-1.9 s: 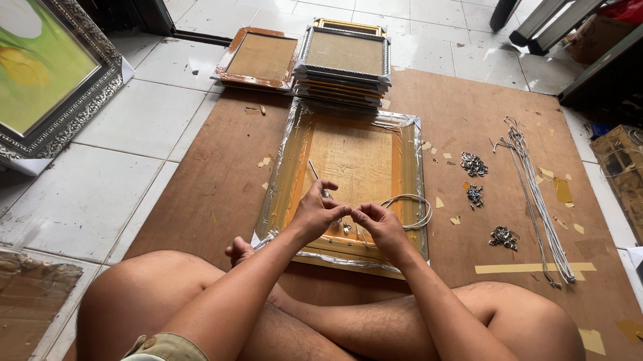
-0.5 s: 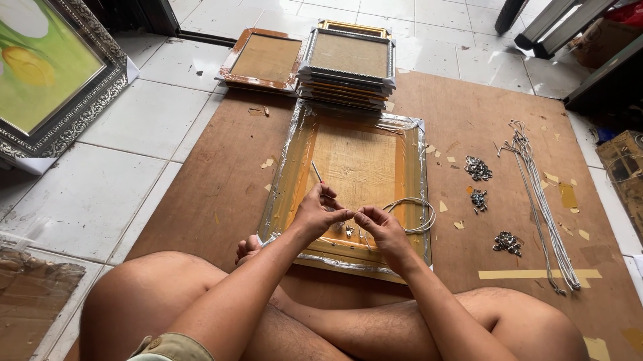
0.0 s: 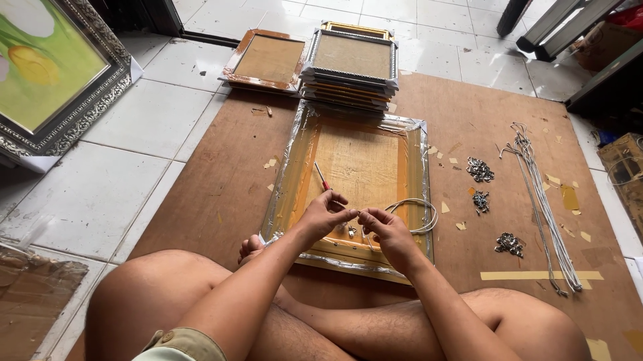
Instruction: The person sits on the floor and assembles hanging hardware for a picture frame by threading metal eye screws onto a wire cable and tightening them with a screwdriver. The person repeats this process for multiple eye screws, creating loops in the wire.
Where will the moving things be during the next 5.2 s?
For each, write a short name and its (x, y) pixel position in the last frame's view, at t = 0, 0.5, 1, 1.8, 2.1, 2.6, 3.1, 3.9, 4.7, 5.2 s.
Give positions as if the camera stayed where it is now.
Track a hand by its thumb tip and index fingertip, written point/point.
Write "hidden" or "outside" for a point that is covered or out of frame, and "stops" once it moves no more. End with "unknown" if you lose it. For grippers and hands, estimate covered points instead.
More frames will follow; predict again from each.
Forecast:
small metal ring hanger: (352, 232) (352, 232) (352, 232) (352, 232) (352, 232) (352, 232) (352, 232) hidden hidden (351, 212)
small metal screw: hidden hidden hidden (511, 235) (515, 225) hidden hidden (355, 214) hidden hidden
left hand: (356, 212)/(347, 203) (350, 200)/(350, 193) (356, 206)/(354, 197) (363, 202)/(367, 198) (356, 198)/(357, 206) (332, 178)/(348, 198) (334, 178)/(345, 195) (354, 216)/(354, 207) (338, 213)/(345, 208) (341, 209)/(341, 201)
right hand: (362, 214)/(358, 215) (382, 218)/(381, 216) (492, 223)/(491, 221) (514, 235)/(511, 237) (520, 225)/(511, 230) (399, 216)/(396, 218) (353, 225)/(354, 222) (356, 216)/(357, 212) (353, 228)/(356, 232) (355, 209)/(357, 201)

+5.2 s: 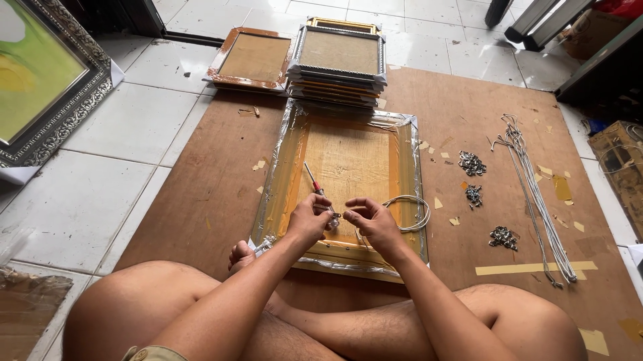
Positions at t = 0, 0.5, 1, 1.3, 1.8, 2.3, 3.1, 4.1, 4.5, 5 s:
left hand: (330, 213)/(330, 205) (332, 214)/(331, 205) (346, 216)/(337, 205) (347, 219)/(335, 208) (339, 221)/(336, 207) (341, 216)/(335, 204) (340, 216)/(324, 198) (342, 219)/(330, 206) (333, 198)/(331, 193) (336, 196)/(339, 187)
right hand: (344, 213)/(347, 204) (342, 214)/(338, 206) (342, 218)/(344, 206) (339, 220)/(344, 208) (346, 220)/(343, 211) (340, 216)/(345, 206) (339, 216)/(345, 204) (345, 220)/(363, 213) (369, 223)/(369, 206) (501, 211)/(502, 205)

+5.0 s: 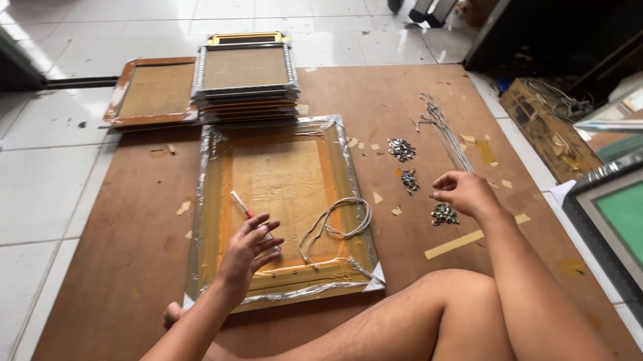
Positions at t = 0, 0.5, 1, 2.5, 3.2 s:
white hanging cord: (339, 223) (339, 223) (339, 223) (303, 206) (462, 173)
small metal screw: hidden (443, 207) (418, 189) hidden hidden
left hand: (264, 229)/(269, 216) (258, 225)/(262, 213) (260, 224)/(263, 212) (204, 207)/(212, 225) (366, 121)/(371, 130)
right hand: (434, 196)/(434, 189) (444, 208)/(444, 198) (419, 190)/(418, 190) (403, 186)/(403, 184) (529, 213)/(522, 219)

